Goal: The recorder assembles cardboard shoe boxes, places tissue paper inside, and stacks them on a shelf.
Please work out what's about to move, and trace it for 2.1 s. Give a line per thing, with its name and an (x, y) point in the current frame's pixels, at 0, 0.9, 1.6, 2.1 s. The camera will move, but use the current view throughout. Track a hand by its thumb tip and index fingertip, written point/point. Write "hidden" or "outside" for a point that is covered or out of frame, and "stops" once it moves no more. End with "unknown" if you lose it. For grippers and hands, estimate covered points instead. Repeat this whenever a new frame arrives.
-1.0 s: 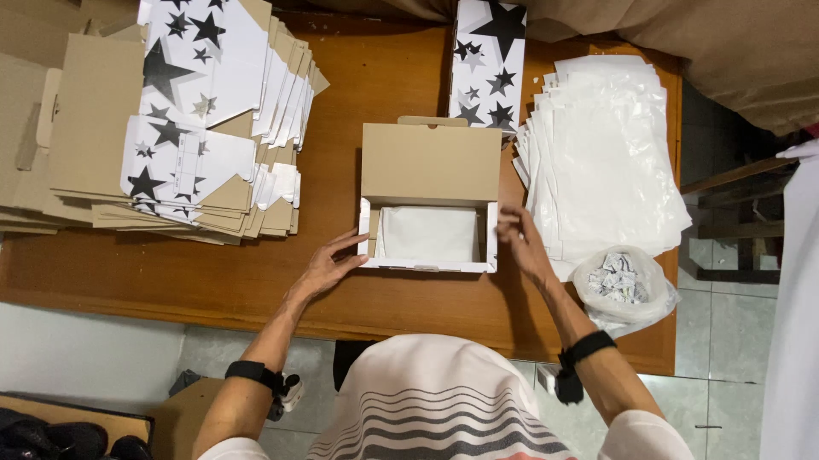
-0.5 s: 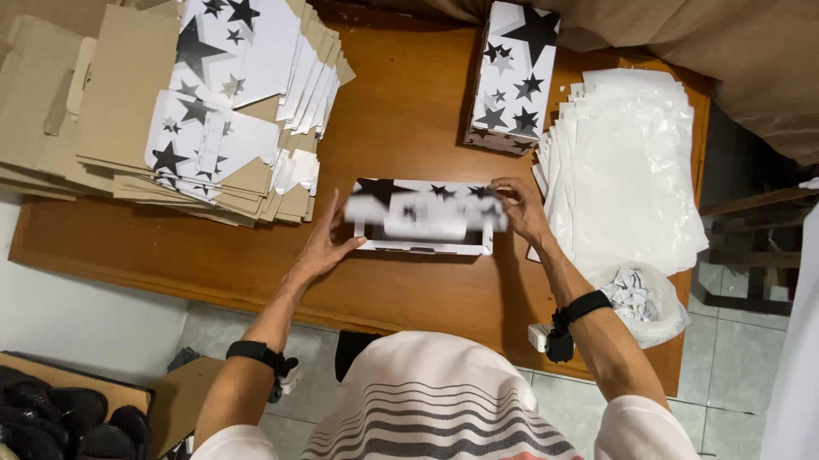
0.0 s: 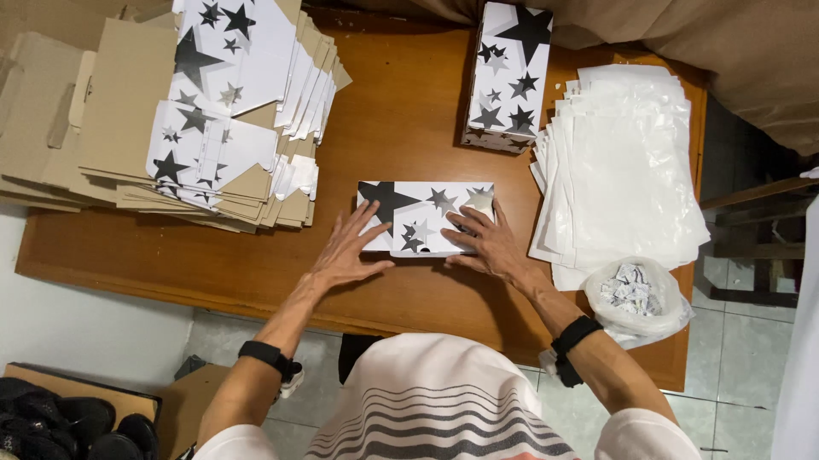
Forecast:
left hand: (387, 266)/(393, 227) (397, 258)/(407, 235) (414, 265)/(420, 242) (414, 262)/(419, 243)
right hand: (448, 265)/(443, 232) (443, 262)/(435, 242) (443, 269)/(423, 257) (433, 263)/(429, 252)

